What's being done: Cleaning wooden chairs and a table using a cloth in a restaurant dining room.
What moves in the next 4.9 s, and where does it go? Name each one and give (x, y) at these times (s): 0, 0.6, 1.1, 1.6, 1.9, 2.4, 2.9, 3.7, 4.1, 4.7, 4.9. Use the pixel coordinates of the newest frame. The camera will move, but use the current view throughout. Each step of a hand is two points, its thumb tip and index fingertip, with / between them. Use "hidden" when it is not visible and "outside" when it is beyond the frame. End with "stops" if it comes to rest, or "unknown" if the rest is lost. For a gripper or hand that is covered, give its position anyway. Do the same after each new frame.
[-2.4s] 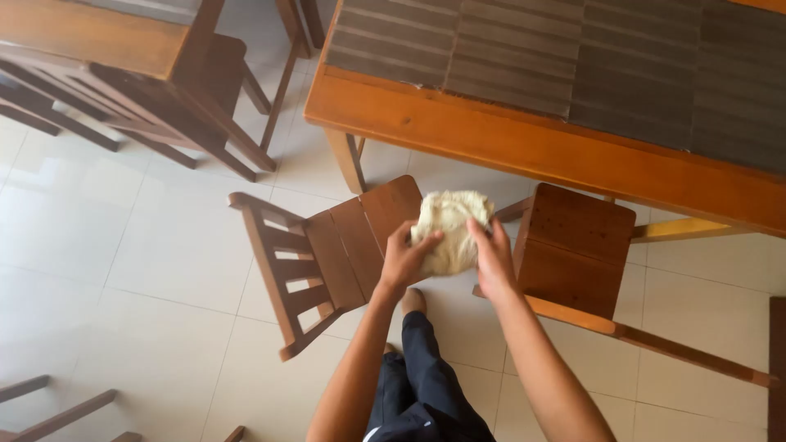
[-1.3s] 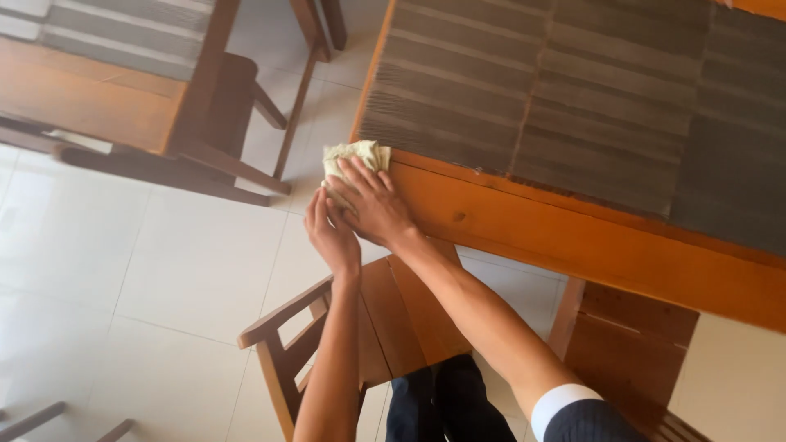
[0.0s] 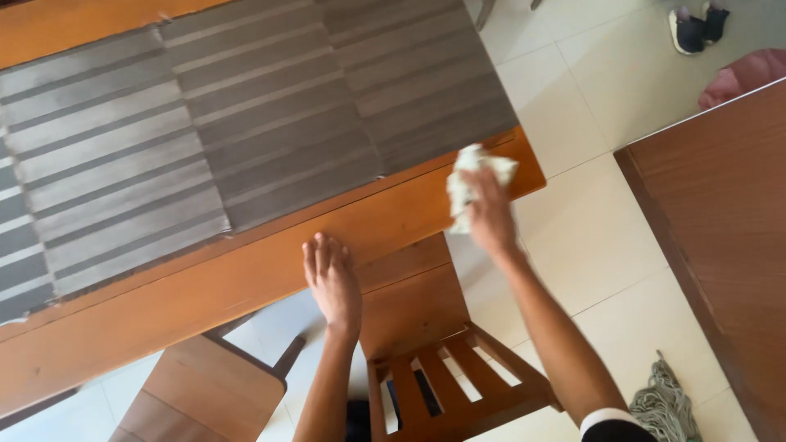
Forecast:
pale yellow cloth: (474, 182) (368, 243) (296, 230) (287, 232) stops
wooden slat-back chair: (184, 405) (184, 405) (184, 405) (184, 405) (184, 405) (202, 389) (223, 396) (222, 385) (222, 350) (246, 319) (233, 320)
left hand: (346, 249)/(337, 239) (346, 248)/(353, 250) (255, 218)/(237, 201) (117, 397)/(113, 384) (111, 408)/(109, 396) (82, 386)/(81, 384) (98, 425)/(108, 422) outside/(109, 431) (118, 407)/(133, 393) (157, 366)/(171, 358) (150, 360)/(182, 348)
right hand: (474, 201)/(464, 171) (369, 255)/(362, 229) (332, 192)/(329, 184) (305, 306)/(305, 302) (257, 355)/(253, 351) (260, 403)/(258, 394) outside (283, 433)/(279, 425) (310, 357)/(308, 358) (328, 298)/(331, 298) (325, 289)/(328, 311)

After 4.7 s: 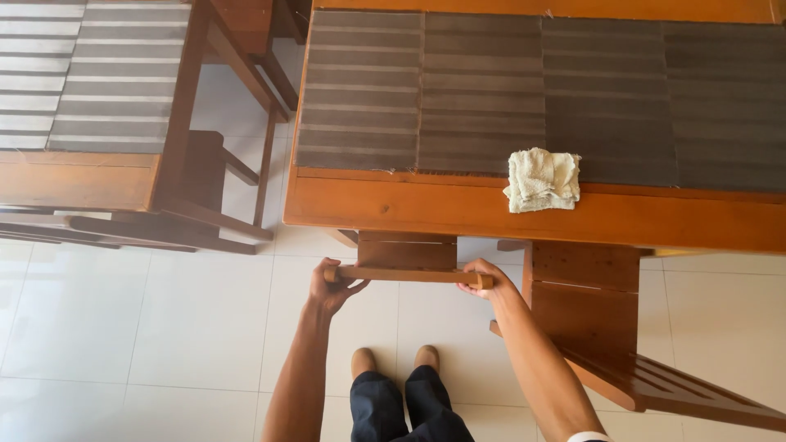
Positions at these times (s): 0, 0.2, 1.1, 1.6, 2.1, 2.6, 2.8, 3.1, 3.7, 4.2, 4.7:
pale yellow cloth: (543, 180) (543, 180) (543, 180) (543, 180) (543, 180) (543, 180) (543, 180) (520, 192) (576, 238) (625, 321) (619, 373)
wooden slat-back chair: (407, 255) (406, 249) (395, 234) (375, 225) (295, 178) stops
wooden slat-back chair: (583, 313) (583, 313) (583, 313) (583, 313) (583, 313) (583, 313) (583, 313) (583, 313) (583, 313) (579, 310) (562, 316)
left hand: (335, 263)/(341, 264) (338, 254)/(353, 258) (319, 216)/(337, 224) (290, 220)/(313, 225) (355, 240)/(364, 239) (446, 250)/(452, 245) (484, 231)/(484, 224) (472, 202)/(465, 201) (550, 245)/(541, 233) (603, 342)/(581, 323) (535, 349)/(494, 360)
right hand: (463, 271)/(461, 273) (476, 257)/(462, 280) (471, 230)/(439, 244) (448, 231)/(445, 238) (486, 242)/(474, 240) (550, 259)/(536, 246) (590, 255)/(572, 242) (621, 264)/(598, 251) (640, 263)/(621, 253) (620, 322)/(605, 306) (601, 398)/(586, 362)

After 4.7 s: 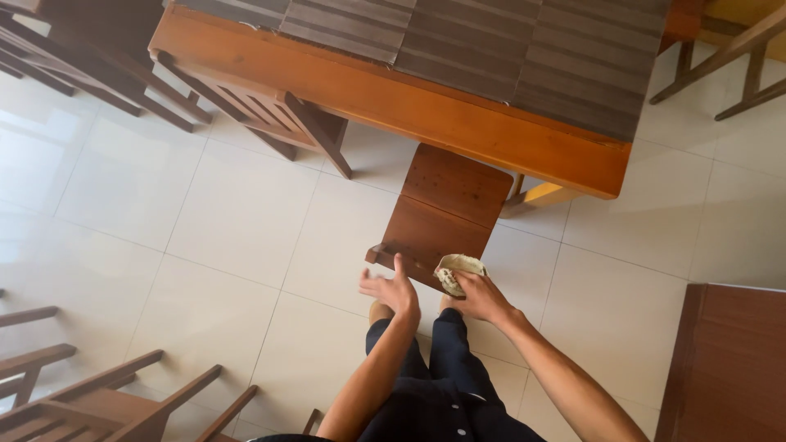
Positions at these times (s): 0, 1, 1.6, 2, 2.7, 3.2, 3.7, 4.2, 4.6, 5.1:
pale yellow cloth: (458, 271) (293, 216) (311, 217) (312, 222) (313, 222) (277, 212) (298, 172) (320, 230) (309, 179) (334, 198)
wooden slat-back chair: (440, 233) (312, 197) (280, 218) stops
left hand: (401, 254)/(366, 264) (245, 179)/(225, 150) (284, 239)/(280, 229) (284, 233)/(276, 221) (285, 235)/(275, 230) (285, 233)/(270, 231) (286, 232)/(275, 230) stops
right hand: (450, 300)/(444, 269) (305, 210)/(304, 201) (340, 219)/(354, 200) (318, 236)/(308, 223) (321, 235)/(315, 219) (276, 227)/(265, 211) (301, 178)/(297, 162) (329, 241)/(319, 229) (308, 183)/(306, 167) (344, 204)/(339, 189)

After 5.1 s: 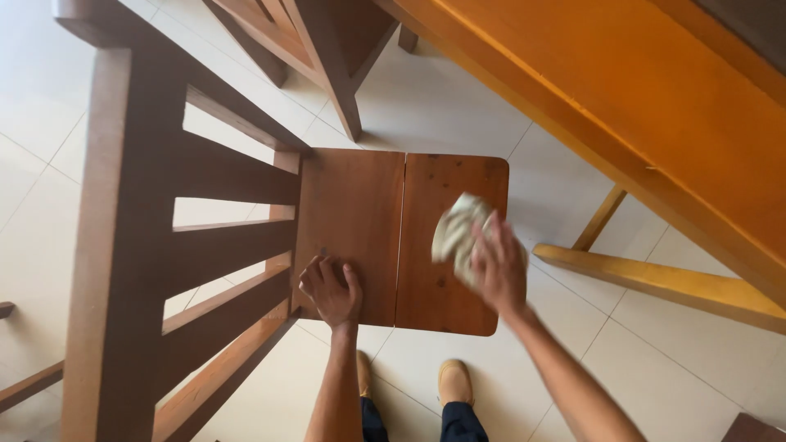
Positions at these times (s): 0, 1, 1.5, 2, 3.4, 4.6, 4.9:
pale yellow cloth: (473, 239) (337, 266) (489, 272) (228, 341) (320, 306) (315, 193) (215, 44)
left hand: (346, 263)/(334, 257) (312, 287)/(310, 282) (324, 350)/(315, 350) outside outside (421, 316)/(386, 268) (412, 307)/(377, 257)
right hand: (473, 251)/(476, 223) (331, 305)/(307, 287) (501, 280)/(500, 267) (346, 301)/(325, 269) (347, 297)/(336, 286) (290, 216)/(304, 189) (295, 142)/(281, 116)

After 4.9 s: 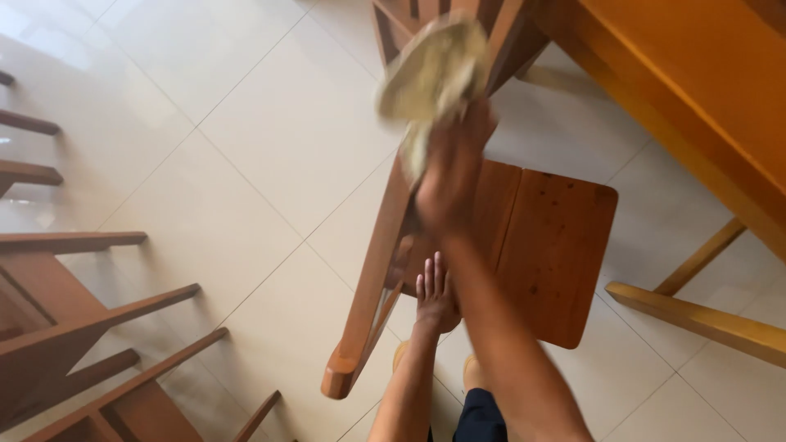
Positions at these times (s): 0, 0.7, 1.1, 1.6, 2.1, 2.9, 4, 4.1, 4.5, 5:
pale yellow cloth: (432, 83) (483, 94) (426, 188) (480, 308) (471, 143) (437, 167) (483, 315) (490, 323) (572, 223) (502, 219)
left hand: (470, 305)/(447, 256) (461, 297)/(447, 258) (461, 291)/(443, 257) (444, 285)/(432, 268) (456, 321)/(453, 296) (444, 321)/(444, 296) (438, 295)/(438, 280) (437, 283)/(434, 270) (450, 302)/(444, 267) (447, 296)/(434, 264)
right hand: (455, 156)/(438, 133) (430, 111)/(436, 97) (419, 181)/(417, 172) (459, 329)/(449, 304) (428, 141)/(418, 116) (460, 157)/(455, 132) (459, 326)/(464, 298) (474, 329)/(472, 303) (557, 220)/(579, 203) (477, 234)/(493, 208)

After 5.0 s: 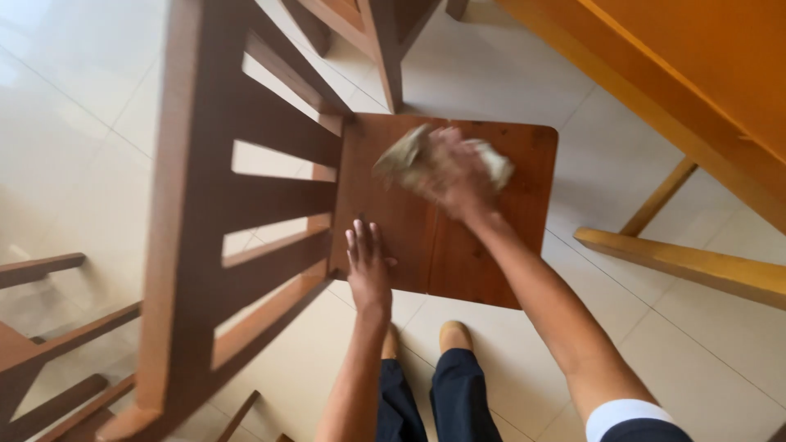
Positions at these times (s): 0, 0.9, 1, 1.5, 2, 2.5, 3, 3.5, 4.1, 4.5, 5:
pale yellow cloth: (436, 162) (513, 419) outside hidden hidden hidden hidden hidden hidden hidden hidden
wooden slat-back chair: (393, 203) (393, 203) (393, 203) (393, 203) (393, 203) (509, 263) (483, 219) (469, 212) (466, 231) (433, 244) (444, 243)
left hand: (391, 258)/(371, 224) (519, 389)/(496, 374) outside/(556, 408) unknown
right hand: (416, 184)/(432, 151) (547, 403)/(518, 380) outside/(598, 413) unknown

